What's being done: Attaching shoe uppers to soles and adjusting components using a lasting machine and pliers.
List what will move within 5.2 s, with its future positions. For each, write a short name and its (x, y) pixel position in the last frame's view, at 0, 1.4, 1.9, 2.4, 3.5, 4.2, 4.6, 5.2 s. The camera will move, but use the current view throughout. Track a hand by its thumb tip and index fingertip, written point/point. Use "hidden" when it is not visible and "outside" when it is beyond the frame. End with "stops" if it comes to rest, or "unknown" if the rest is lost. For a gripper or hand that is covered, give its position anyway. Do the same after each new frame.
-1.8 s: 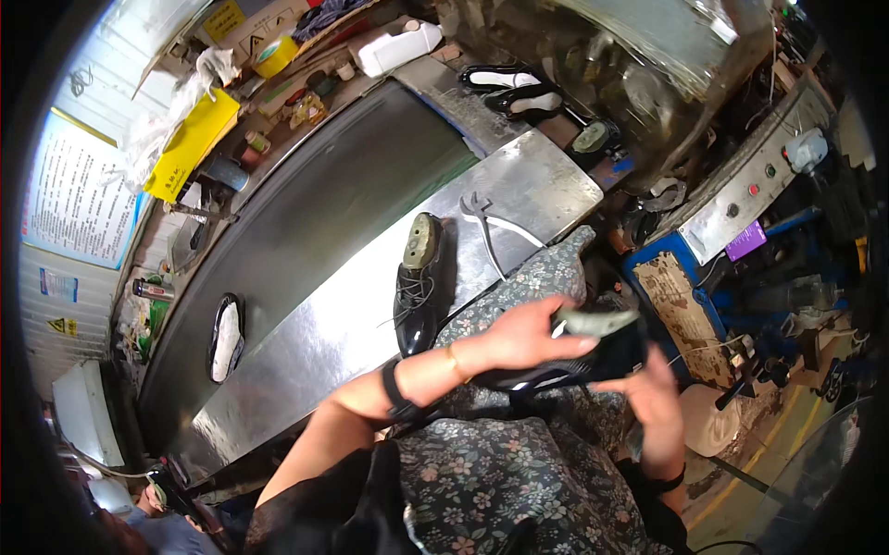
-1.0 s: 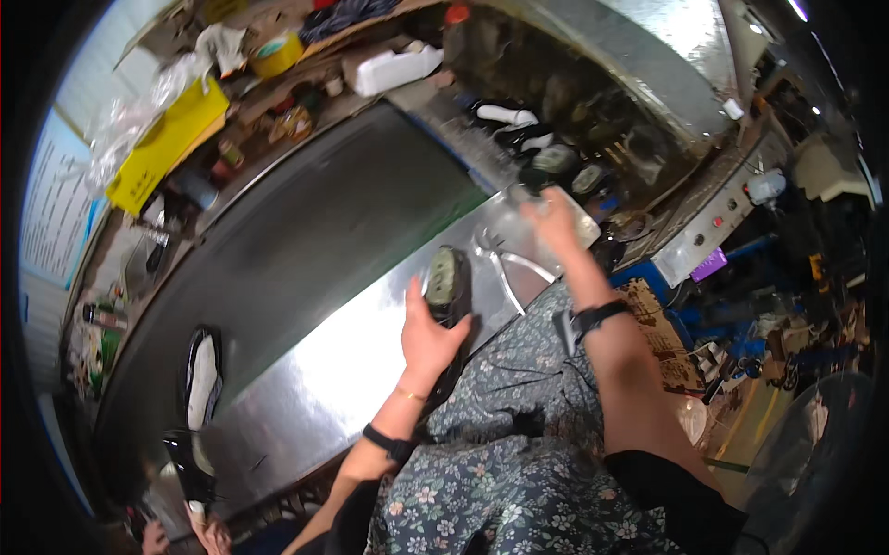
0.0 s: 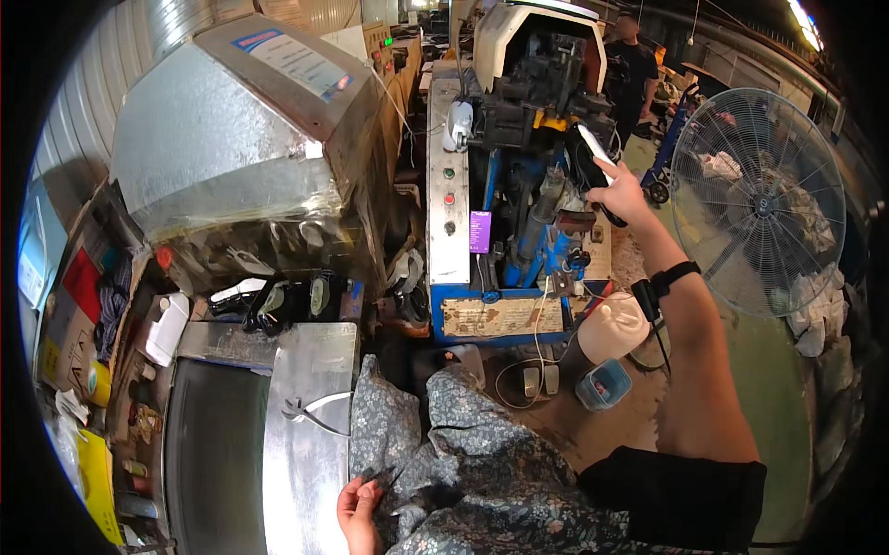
black lace-up shoe on last: (597, 169) (559, 140) (565, 153) (570, 166) stops
black lace-up shoe on last: hidden hidden outside outside (401, 476) (405, 470) (400, 461) (379, 472)
left hand: (363, 488)/(365, 482) outside outside outside/(216, 507) (364, 427)/(353, 413) (379, 446)/(365, 426) (383, 433)/(372, 415) (358, 453)/(347, 453)
right hand: (590, 196)/(597, 157) (554, 167)/(558, 145) (475, 322)/(469, 318) (365, 502)/(316, 470) (390, 449)/(379, 422) (403, 429)/(390, 454) (399, 446)/(411, 437) (380, 456)/(386, 430)

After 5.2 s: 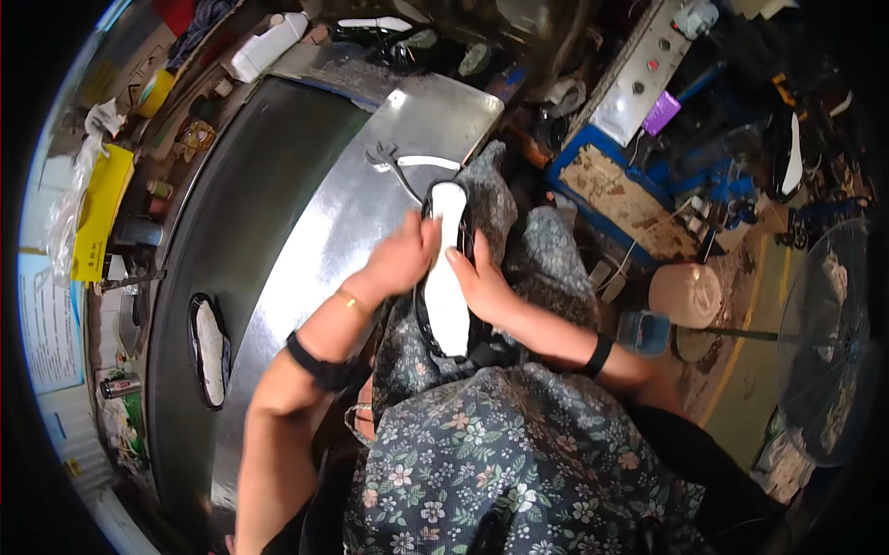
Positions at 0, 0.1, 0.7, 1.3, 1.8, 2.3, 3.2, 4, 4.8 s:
black lace-up shoe on last: (790, 155) (790, 155) (790, 155) (790, 155) (790, 155) (799, 146) (343, 187) (312, 40) (374, 23)
black lace-up shoe on last: (446, 271) (453, 277) (470, 265) (469, 277) (389, 245) (367, 228) stops
glossy black shoe on last: (372, 28) (372, 28) (372, 28) (372, 28) (372, 28) (372, 28) (372, 28) (372, 28) (420, 30)
left hand: (433, 236)/(416, 231) (438, 259)/(421, 251) (447, 168)/(430, 207) (455, 210)/(436, 209) (394, 291)/(367, 247) (413, 297)/(403, 270) (293, 237)/(294, 204) (312, 39)/(314, 27) (393, 36)/(387, 19)
right hand: (454, 252)/(473, 228) (459, 259)/(475, 230) (484, 189)/(462, 212) (468, 174)/(469, 187) (536, 163)/(536, 162) (770, 163)/(788, 140) (473, 147)/(463, 118) (418, 123)/(419, 99) (416, 124)/(417, 101)

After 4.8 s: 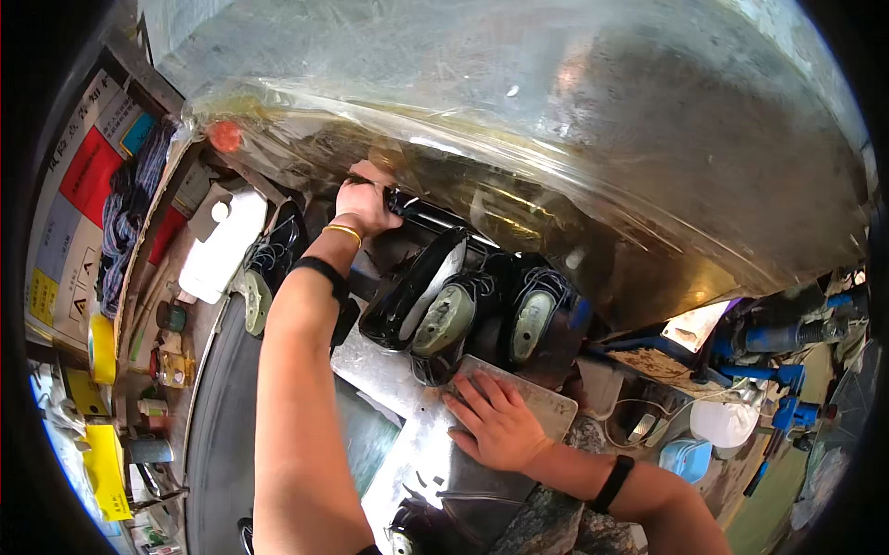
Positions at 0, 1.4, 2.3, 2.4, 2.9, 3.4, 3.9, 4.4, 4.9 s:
black lace-up shoe on last: (451, 319) (467, 313) (491, 271) stops
black lace-up shoe on last: (424, 531) (424, 531) (425, 538) (417, 543) (725, 531) (862, 370) hidden hidden hidden
black leather shoe with white insole: (246, 534) (246, 534) (246, 534) (246, 534) (246, 534) (246, 534) (246, 534) (246, 534) (274, 513)
glossy black shoe on last: (431, 218) (409, 225) stops
glossy black shoe on last: (414, 287) (431, 278) (438, 257) stops
left hand: (392, 221)/(379, 186) (455, 357)/(437, 298) outside outside/(387, 540) outside outside outside outside (292, 547)/(252, 533)
right hand: (458, 435)/(453, 399) (456, 432)/(458, 389) (516, 497)/(511, 488) outside/(492, 553) outside/(740, 542) (859, 373)/(867, 340) (836, 383)/(859, 350) (851, 352)/(863, 319) (849, 306)/(859, 281)

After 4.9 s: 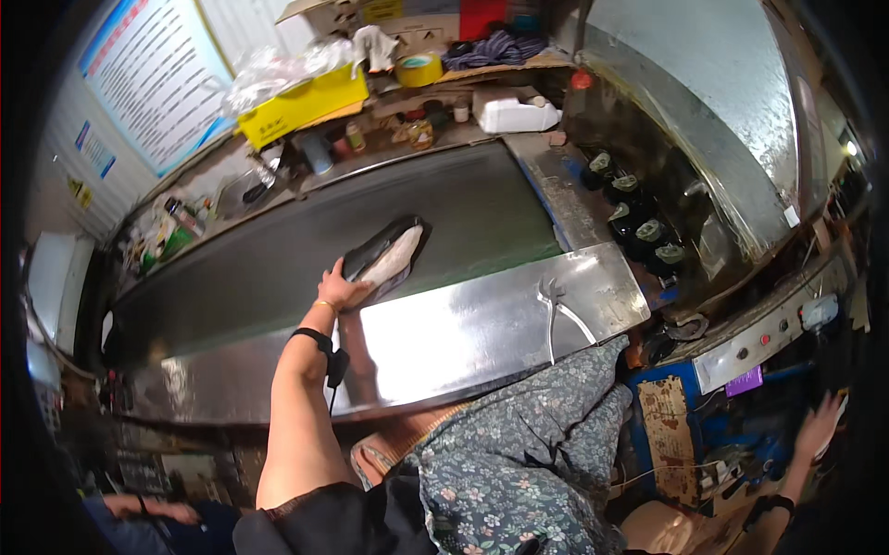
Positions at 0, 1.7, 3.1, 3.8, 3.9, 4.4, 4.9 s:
black lace-up shoe on last: (831, 423) hidden (808, 459) stops
black leather shoe with white insole: (385, 259) (570, 434) (567, 396) (583, 425) (588, 423) (578, 413) (570, 416)
left hand: (368, 288)/(339, 259) (581, 399)/(588, 373) (532, 386)/(529, 364) (601, 355)/(607, 346) (597, 357)/(603, 344) (594, 356)/(601, 340) (586, 371)/(596, 328)
right hand: (818, 411)/(831, 392) (593, 413)/(573, 411) (564, 394)/(579, 382) (632, 357)/(608, 336) (610, 354)/(601, 336) (610, 355)/(604, 339) (578, 375)/(606, 339)

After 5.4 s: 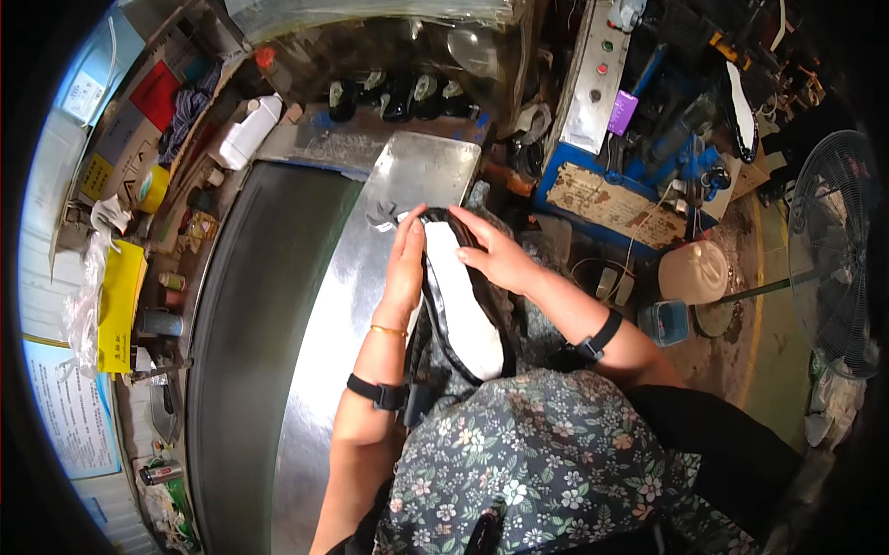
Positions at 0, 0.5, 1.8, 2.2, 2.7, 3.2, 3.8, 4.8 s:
black leather shoe with white insole: (461, 296) (456, 300) (455, 320) (455, 309) (444, 315) (449, 303) stops
left hand: (420, 223)/(424, 207) (433, 238)/(422, 210) (389, 288)/(393, 283) (393, 279)/(397, 276) (381, 291)/(383, 290) (389, 269)/(401, 262) (378, 294)/(393, 283) (375, 293)/(391, 284)
right hand: (458, 256)/(449, 211) (451, 261)/(448, 212) (526, 368)/(518, 306) (517, 356)/(516, 299) (493, 353)/(486, 303) (480, 347)/(475, 299) (497, 352)/(485, 297) (497, 346)/(489, 295)

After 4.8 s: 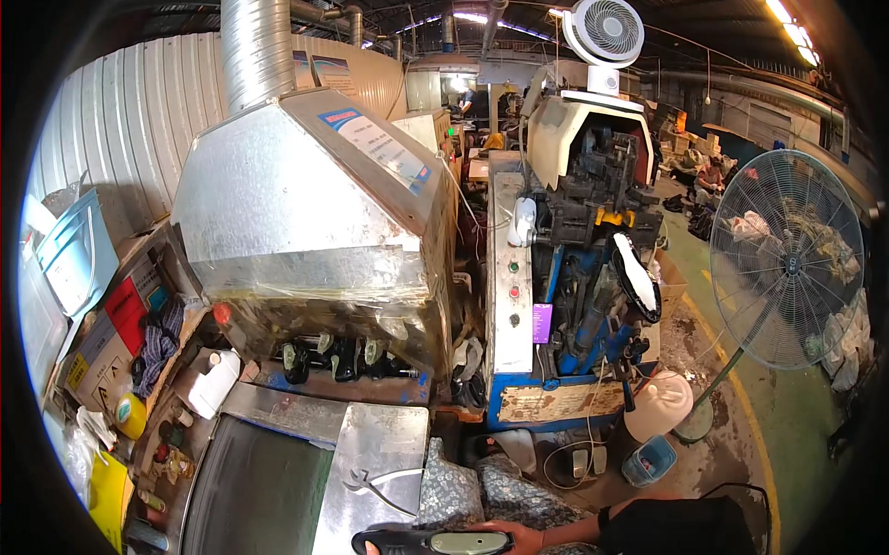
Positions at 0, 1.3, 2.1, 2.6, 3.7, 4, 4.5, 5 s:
left hand: (369, 545)/(381, 536) (369, 546)/(379, 535) (366, 546)/(368, 539) (368, 544)/(371, 541) (366, 544)/(371, 541) (366, 544)/(371, 540) (365, 545)/(370, 541) (376, 526)/(377, 523)

